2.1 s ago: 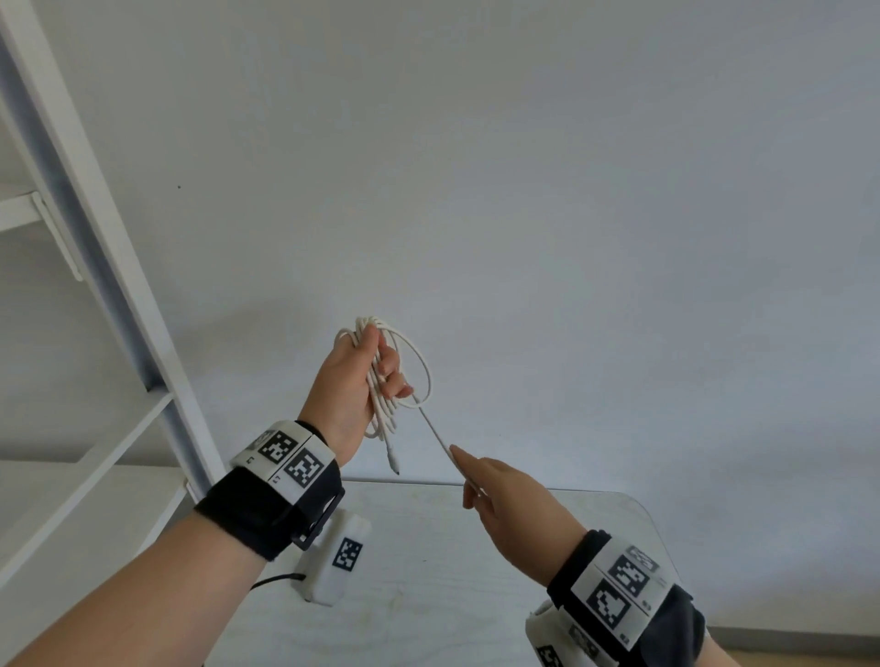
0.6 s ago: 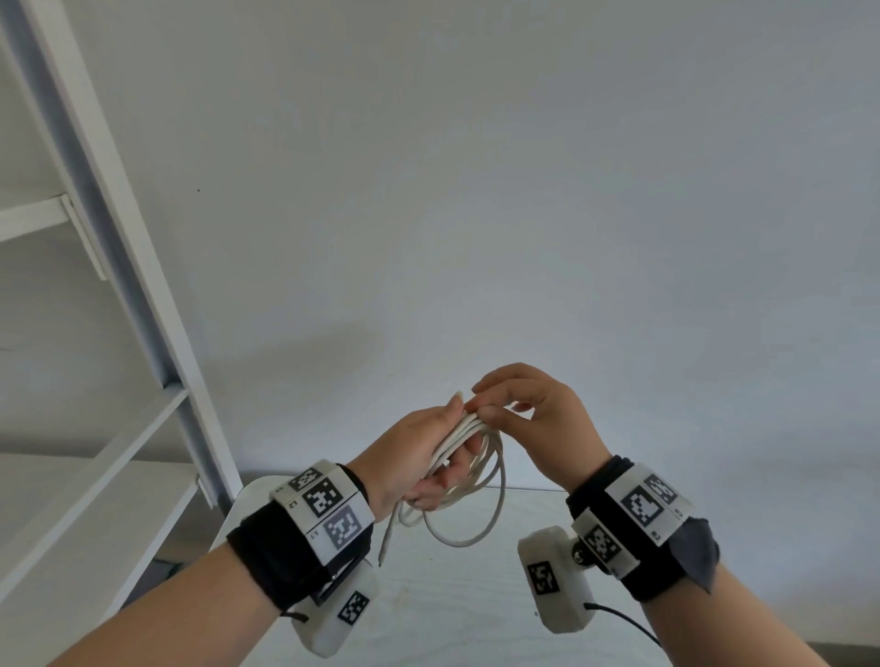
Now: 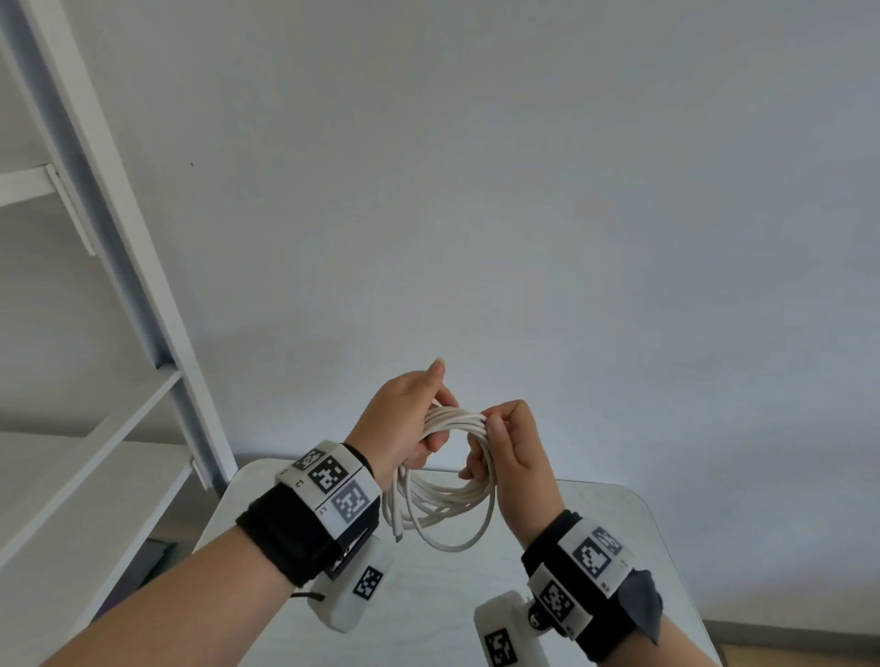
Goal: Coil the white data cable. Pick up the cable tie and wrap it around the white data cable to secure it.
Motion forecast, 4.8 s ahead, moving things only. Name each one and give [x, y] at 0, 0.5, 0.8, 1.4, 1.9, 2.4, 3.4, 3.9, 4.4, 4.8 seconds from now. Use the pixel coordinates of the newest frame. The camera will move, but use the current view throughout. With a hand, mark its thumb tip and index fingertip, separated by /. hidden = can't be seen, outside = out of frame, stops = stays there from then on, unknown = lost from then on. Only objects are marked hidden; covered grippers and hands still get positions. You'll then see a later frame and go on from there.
white data cable: [443, 479] [439, 475] [443, 460] [408, 490] [377, 561] [325, 638] outside [313, 595] [402, 523] [460, 501]
black cable tie: hidden hidden hidden hidden [298, 541] [298, 541] [317, 535] [366, 492] [470, 434] [525, 380]
left hand: [442, 357]/[454, 409] [441, 362]/[449, 400] [436, 394]/[457, 391] [399, 419]/[419, 412] [366, 486]/[371, 513] [310, 567]/[311, 598] [241, 618]/[246, 637] [298, 522]/[299, 547] [408, 449]/[407, 475] [483, 425]/[508, 426]
right hand: [490, 413]/[482, 430] [475, 414]/[481, 421] [489, 400]/[489, 408] [424, 452]/[426, 469] [396, 520]/[401, 540] [356, 561]/[359, 584] [321, 556]/[316, 549] [379, 508]/[375, 474] [493, 438]/[469, 418] [513, 384]/[510, 379]

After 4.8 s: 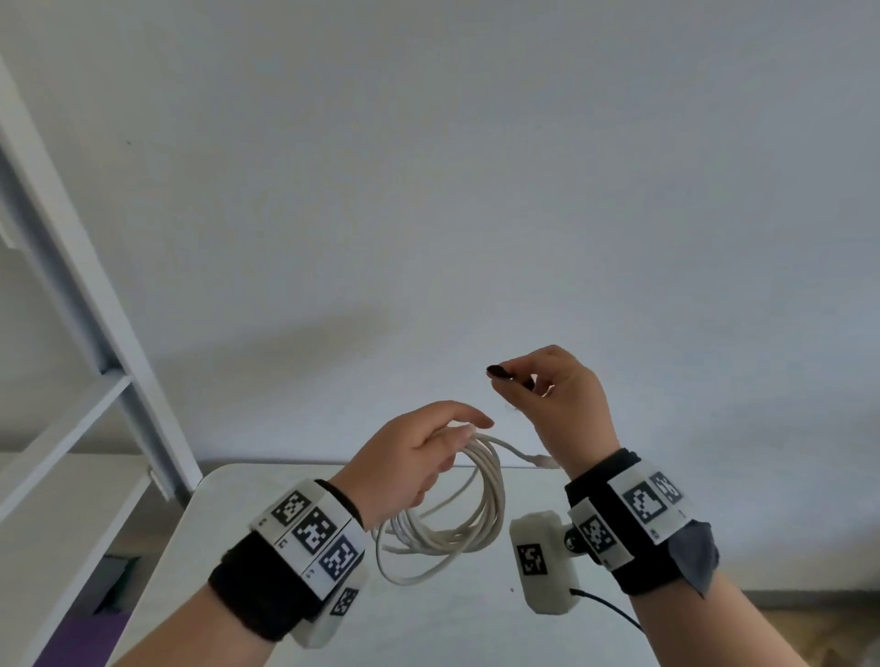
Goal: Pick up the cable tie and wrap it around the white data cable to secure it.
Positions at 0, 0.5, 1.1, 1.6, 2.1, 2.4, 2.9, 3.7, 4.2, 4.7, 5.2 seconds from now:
white data cable: [444, 506] [446, 507] [436, 504] [436, 484] [434, 479] [428, 470] [428, 484] [437, 502] [451, 510] [454, 503] [458, 483]
black cable tie: [510, 375] [486, 425] [462, 446] [465, 396] [454, 413] [446, 412] [453, 427] [464, 436] [479, 432] [469, 435] [463, 426]
left hand: [466, 424]/[492, 424] [473, 432]/[474, 367] [463, 421]/[459, 443] [462, 393]/[457, 414] [459, 388]/[451, 411] [451, 383]/[445, 406] [456, 390]/[446, 418] [465, 403]/[452, 430] [469, 414]/[465, 441] [473, 429]/[472, 416] [452, 416]/[474, 411]
right hand: [496, 378]/[492, 374] [471, 408]/[478, 413] [499, 395]/[520, 380] [443, 487]/[442, 464] [445, 472]/[439, 448] [446, 481]/[435, 446] [459, 461]/[433, 437] [469, 440]/[464, 427] [491, 400]/[486, 383] [467, 422]/[467, 421] [470, 384]/[462, 449]

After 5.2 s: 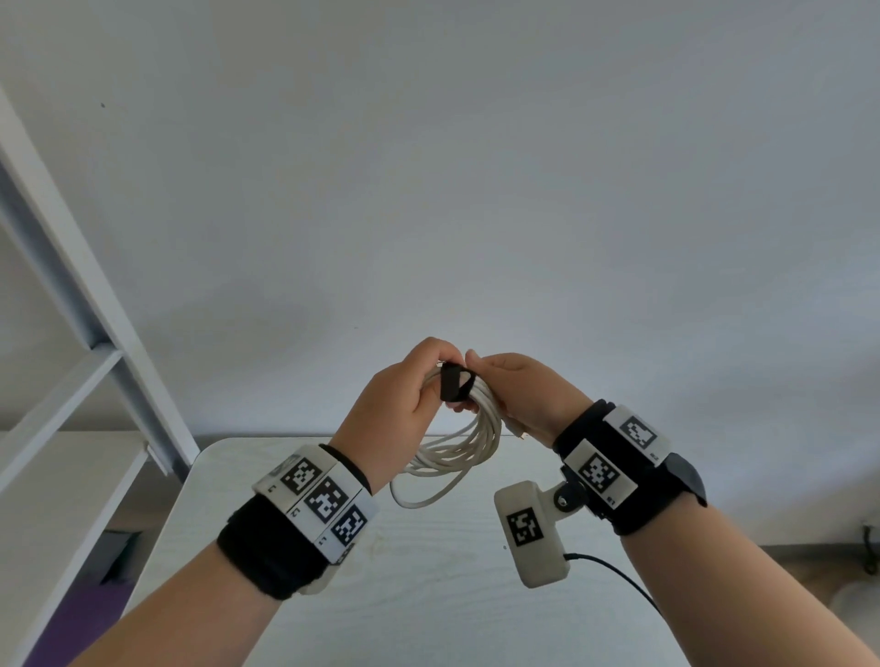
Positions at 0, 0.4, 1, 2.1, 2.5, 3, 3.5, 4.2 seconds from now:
white data cable: [451, 440] [448, 442] [446, 443] [453, 446] [443, 443] [435, 458] [429, 497] [405, 563]
black cable tie: [455, 382] [458, 386] [449, 375] [464, 382] [453, 383] [447, 400] [438, 451] [406, 521]
left hand: [445, 378]/[465, 371] [445, 378]/[461, 377] [443, 375]/[449, 377] [452, 365]/[459, 367] [444, 365]/[451, 366] [439, 382]/[438, 386] [415, 463]/[433, 438] [384, 553]/[382, 529]
right hand: [461, 347]/[455, 408] [463, 340]/[463, 417] [439, 384]/[449, 402] [453, 391]/[489, 409] [453, 398]/[470, 379] [449, 407]/[449, 395] [443, 457]/[437, 446] [413, 523]/[410, 515]

